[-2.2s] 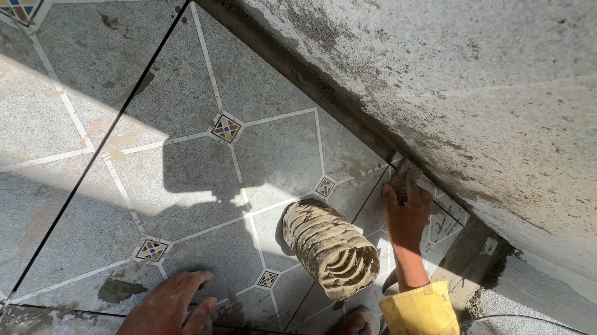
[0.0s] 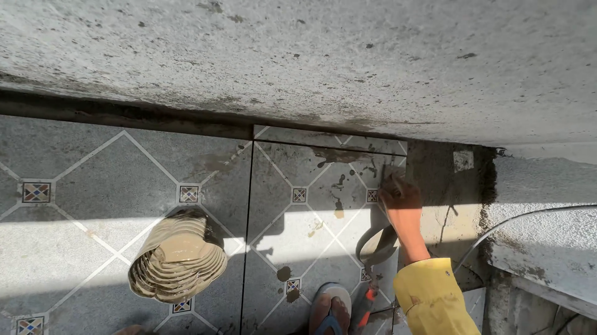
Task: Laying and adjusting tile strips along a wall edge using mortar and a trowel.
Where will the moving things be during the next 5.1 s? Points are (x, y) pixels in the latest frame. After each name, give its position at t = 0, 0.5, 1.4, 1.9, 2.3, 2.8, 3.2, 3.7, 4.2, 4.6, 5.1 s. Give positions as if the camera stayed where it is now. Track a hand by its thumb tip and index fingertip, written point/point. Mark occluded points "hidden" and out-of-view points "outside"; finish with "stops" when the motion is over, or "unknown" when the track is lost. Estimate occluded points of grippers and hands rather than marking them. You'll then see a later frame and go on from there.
trowel with orange handle: (377, 261) (377, 261) (364, 249) (441, 144) (423, 139) (420, 140) (429, 144) (426, 143) (434, 146) (462, 156) (446, 150)
right hand: (382, 191)/(391, 175) (385, 184)/(399, 166) (362, 304)/(361, 288) (385, 157)/(387, 145) (371, 145)/(376, 135) (373, 146)/(378, 137) (377, 150)/(382, 141) (376, 150)/(381, 142) (386, 151)/(390, 144) (410, 152)/(414, 147) (397, 152)/(401, 147)

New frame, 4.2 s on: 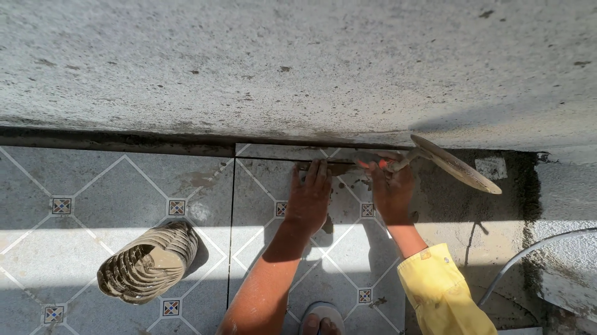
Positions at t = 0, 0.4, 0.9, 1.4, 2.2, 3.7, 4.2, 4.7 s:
trowel with orange handle: (429, 155) (468, 166) (446, 160) (395, 154) (292, 256) (268, 276) stops
small ribbed tile offcut: (386, 188) (386, 188) (386, 188) (386, 188) (386, 188) (297, 175) (243, 177) (247, 156)
left hand: (320, 197)/(327, 169) (322, 195)/(328, 171) (323, 193)/(327, 168) (317, 198)/(313, 167) (269, 182)/(253, 155) outside/(112, 297) outside/(110, 299) outside/(113, 304)
right hand: (373, 163)/(379, 156) (406, 163)/(412, 157) (389, 163)/(395, 158) (342, 163)/(350, 155) (283, 308)/(286, 300) (303, 194)/(313, 171) (250, 200)/(250, 176) (250, 178)/(256, 154)

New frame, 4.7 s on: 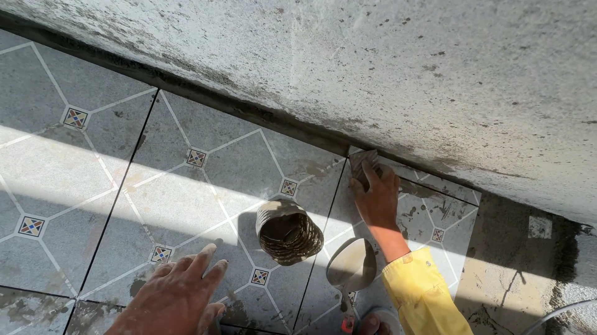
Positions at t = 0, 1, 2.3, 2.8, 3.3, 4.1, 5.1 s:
trowel with orange handle: (351, 274) (351, 274) (351, 274) (339, 275) (392, 275) (558, 219) (555, 223)
small ribbed tile offcut: (364, 164) (367, 161) (451, 239) (436, 253) stops
right hand: (353, 183)/(365, 164) (353, 177)/(372, 161) (437, 245)/(457, 237) (338, 309)/(347, 305) (393, 317)/(385, 316) (510, 208)/(527, 208) (512, 206)/(528, 204)

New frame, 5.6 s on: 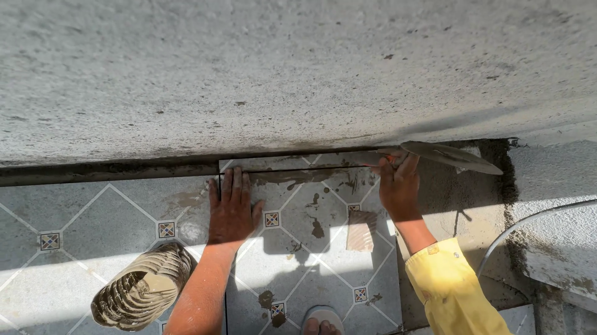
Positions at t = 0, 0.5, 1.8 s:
trowel with orange handle: (429, 154) (386, 148) (462, 164)
right hand: (384, 160)/(399, 149) (348, 159)/(359, 148) (416, 178)/(432, 171)

